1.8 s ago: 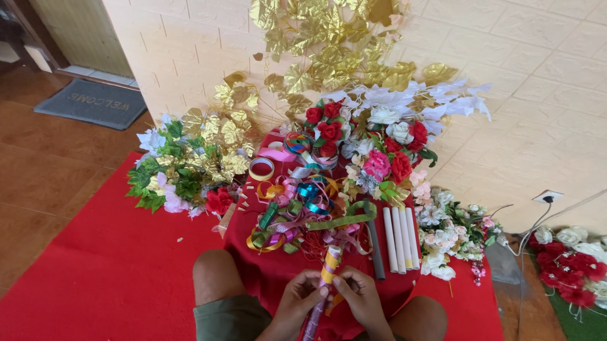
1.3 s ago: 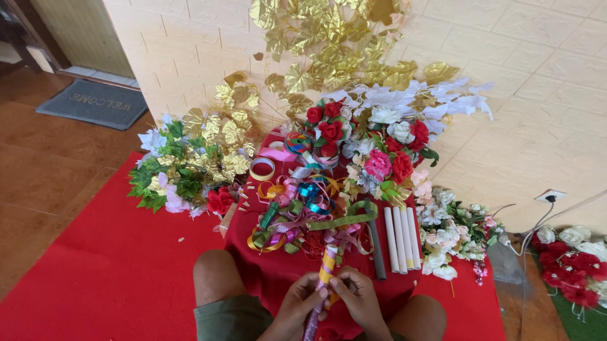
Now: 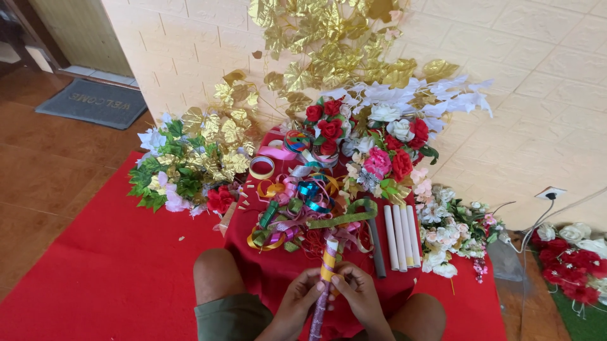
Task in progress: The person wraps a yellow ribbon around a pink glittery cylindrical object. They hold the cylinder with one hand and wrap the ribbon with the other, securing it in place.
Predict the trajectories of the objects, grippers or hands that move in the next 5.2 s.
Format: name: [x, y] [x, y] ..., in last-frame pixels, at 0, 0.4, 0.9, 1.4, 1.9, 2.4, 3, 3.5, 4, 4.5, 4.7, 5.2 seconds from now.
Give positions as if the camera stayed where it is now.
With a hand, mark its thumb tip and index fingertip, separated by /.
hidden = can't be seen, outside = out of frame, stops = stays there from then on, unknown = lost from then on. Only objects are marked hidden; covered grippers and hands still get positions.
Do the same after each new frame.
pink glittery tube: [322, 292] [323, 292] [329, 290] [323, 297] [322, 297] [323, 297] [323, 296] [320, 294] [307, 285] stops
yellow ribbon: [327, 270] [328, 270] [332, 270] [322, 274] [322, 278] [324, 280] [324, 278] [322, 274] [291, 255] [293, 258] stops
left hand: [324, 282]/[330, 270] [322, 281]/[319, 277] [315, 271]/[326, 278] [325, 277]/[325, 268] [317, 275]/[321, 273] [316, 277]/[321, 273] [316, 272]/[325, 265] [318, 271]/[321, 263] [290, 257]/[292, 248] [294, 261]/[294, 245] stops
right hand: [333, 277]/[333, 282] [334, 276]/[338, 282] [338, 276]/[343, 282] [326, 281]/[333, 287] [335, 278]/[339, 286] [334, 281]/[337, 284] [329, 281]/[334, 282] [333, 276]/[337, 261] [343, 317]/[318, 327] [341, 320]/[334, 308] [339, 322]/[337, 305] [352, 316]/[333, 317]

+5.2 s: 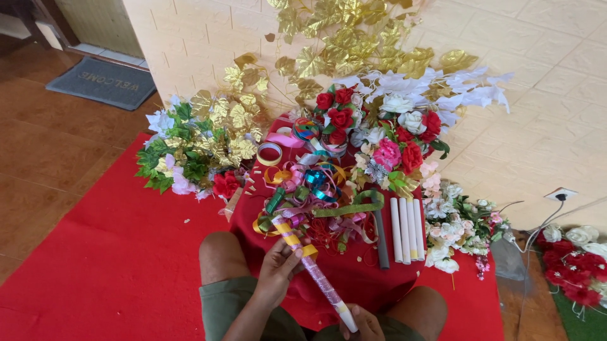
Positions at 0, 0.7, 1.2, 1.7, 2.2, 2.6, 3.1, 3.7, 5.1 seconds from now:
pink glittery tube: [315, 273] [313, 268] [319, 243] [331, 205] [340, 165] [339, 173] [333, 184] [331, 181] [329, 180]
yellow ribbon: [301, 247] [300, 246] [307, 224] [318, 184] [328, 146] [327, 156] [324, 170] stops
left hand: [300, 250]/[302, 234] [301, 251]/[301, 233] [312, 230]/[309, 215] [324, 187]/[322, 175] [333, 148]/[331, 138] [331, 157]/[328, 150] [330, 172]/[324, 169] [327, 171]/[322, 167] [327, 170]/[323, 163]
right hand: [354, 305]/[335, 305] [344, 310]/[343, 295] [347, 285]/[352, 273] [359, 241]/[357, 234] [375, 193]/[363, 201] [369, 198]/[365, 195] [359, 209]/[360, 198] [358, 206]/[360, 193] [362, 202]/[353, 200]

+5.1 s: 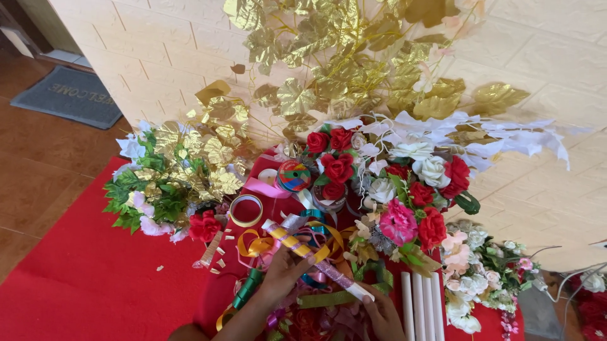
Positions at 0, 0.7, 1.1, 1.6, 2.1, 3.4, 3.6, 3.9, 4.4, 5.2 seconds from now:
left hand: [314, 258]/[310, 240] [314, 259]/[309, 241] [315, 261]/[312, 242] [316, 261]/[312, 244] [316, 261]/[311, 242] [319, 264]/[315, 246] stops
right hand: [362, 293]/[351, 282] [350, 301]/[346, 287] [360, 297]/[350, 289] [353, 300]/[351, 282] [356, 300]/[349, 288] [350, 301]/[348, 283] [363, 295]/[348, 288] [353, 301]/[345, 290] [348, 300]/[344, 285] [348, 302]/[352, 284]

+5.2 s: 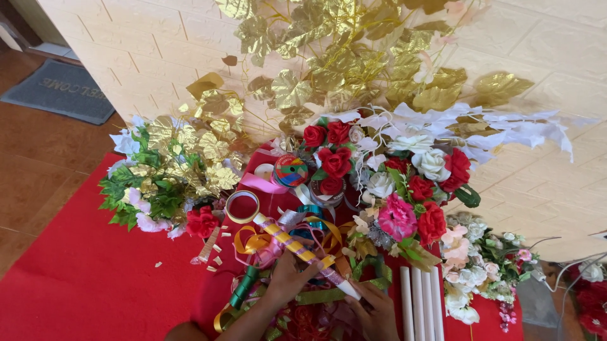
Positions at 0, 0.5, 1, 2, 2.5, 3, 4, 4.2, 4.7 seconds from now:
pink glittery tube: [307, 256] [307, 256] [307, 257] [307, 258] [308, 255] [304, 257] [305, 256] [305, 258] [303, 293]
yellow ribbon: [305, 254] [306, 254] [304, 254] [300, 251] [299, 249] [297, 250] [298, 250] [298, 252] [297, 287]
left hand: [322, 262]/[313, 246] [321, 263]/[315, 246] [322, 262]/[312, 248] [325, 266]/[321, 250] [326, 268]/[323, 251] [325, 267]/[321, 254] [325, 271]/[323, 256] [325, 274]/[321, 265] [320, 326]/[314, 302]
right hand: [347, 298]/[351, 279] [347, 298]/[350, 280] [346, 300]/[351, 282] [355, 293]/[348, 280] [349, 298]/[350, 281] [345, 302]/[347, 283] [345, 303]/[346, 284] [341, 306]/[343, 289] outside/[319, 328]

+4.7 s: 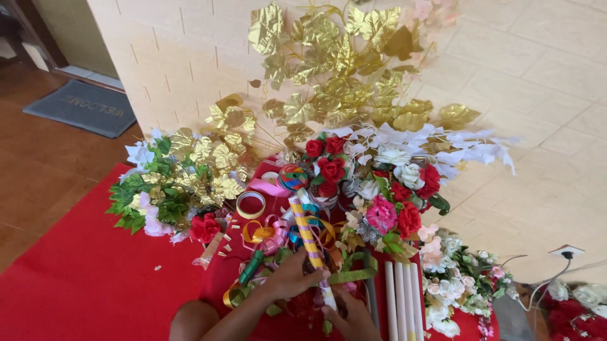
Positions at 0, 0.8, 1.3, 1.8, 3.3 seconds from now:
pink glittery tube: [313, 253] [296, 284] [295, 291] [291, 289] [296, 283]
yellow ribbon: [310, 244] [290, 280] [288, 287] [285, 285] [291, 274]
left hand: [329, 272]/[322, 261] [306, 316]/[304, 286] [305, 325]/[301, 294] [300, 313]/[299, 293] [303, 299]/[305, 276]
right hand: [323, 303]/[323, 289] [327, 322]/[321, 313] [329, 324]/[320, 323] [329, 320]/[319, 321] [327, 323]/[320, 316]

